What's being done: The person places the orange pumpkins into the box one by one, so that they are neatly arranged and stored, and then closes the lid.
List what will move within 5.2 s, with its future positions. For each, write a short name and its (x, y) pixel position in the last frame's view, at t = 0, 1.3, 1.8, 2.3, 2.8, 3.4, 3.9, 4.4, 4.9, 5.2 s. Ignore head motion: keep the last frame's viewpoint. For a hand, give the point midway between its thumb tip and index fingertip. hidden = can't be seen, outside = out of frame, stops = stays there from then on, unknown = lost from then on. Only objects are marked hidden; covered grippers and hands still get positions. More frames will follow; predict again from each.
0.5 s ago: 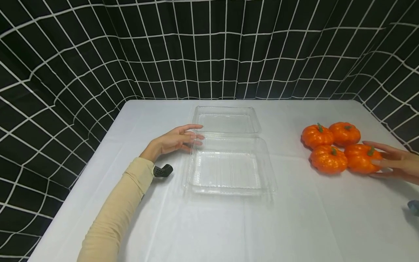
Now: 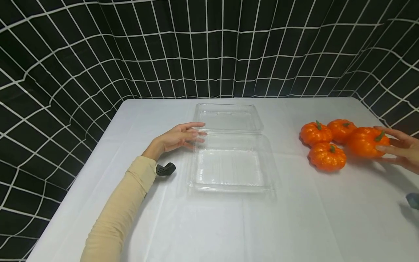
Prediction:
small orange pumpkin: hidden (290, 116) (262, 119) (245, 123) (230, 139) (224, 148) stops
clear plastic clamshell box: (231, 150) (240, 149) stops
left hand: (204, 131) (214, 132) stops

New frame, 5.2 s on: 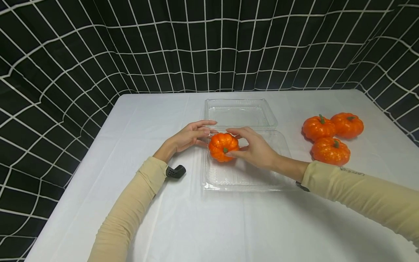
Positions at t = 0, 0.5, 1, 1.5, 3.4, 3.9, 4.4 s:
right hand: (231, 144) (240, 128) (256, 110) (293, 88) (353, 127) (342, 142) (341, 148)

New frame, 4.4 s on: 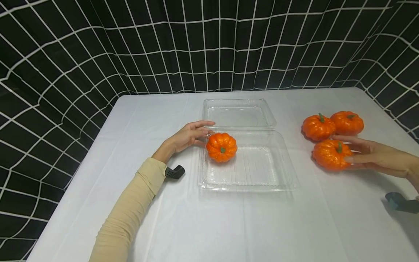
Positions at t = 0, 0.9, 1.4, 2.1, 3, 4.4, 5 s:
small orange pumpkin: (333, 154) (333, 151) (335, 143) (325, 130) (306, 122) (268, 134) (257, 146)
right hand: (341, 146) (343, 145) (345, 137) (336, 127) (315, 120) (276, 133) (264, 144)

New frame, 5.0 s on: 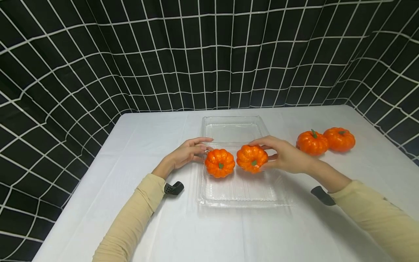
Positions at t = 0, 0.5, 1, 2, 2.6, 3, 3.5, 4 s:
right hand: (259, 158) (257, 159) (256, 162) (260, 151) (277, 131) (293, 122) (316, 113) (341, 112)

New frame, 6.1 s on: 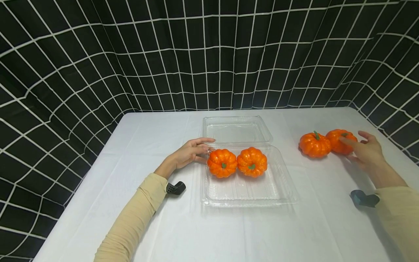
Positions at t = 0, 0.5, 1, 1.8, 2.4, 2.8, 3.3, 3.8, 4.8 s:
small orange pumpkin: (341, 141) (341, 142) (343, 141) (351, 124) (336, 119) (320, 121) (304, 126) (289, 133) (260, 149)
right hand: (358, 133) (356, 136) (359, 137) (366, 121) (349, 115) (330, 118) (314, 125) (300, 134) (271, 150)

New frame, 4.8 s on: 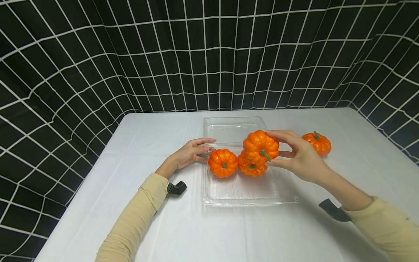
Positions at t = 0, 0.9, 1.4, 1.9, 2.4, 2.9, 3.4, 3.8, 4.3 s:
small orange pumpkin: (261, 148) (241, 168) (229, 180) (227, 182) (226, 183) stops
right hand: (271, 150) (249, 170) (237, 183) (234, 185) (233, 187) (232, 188) (232, 185) (233, 182) (240, 173)

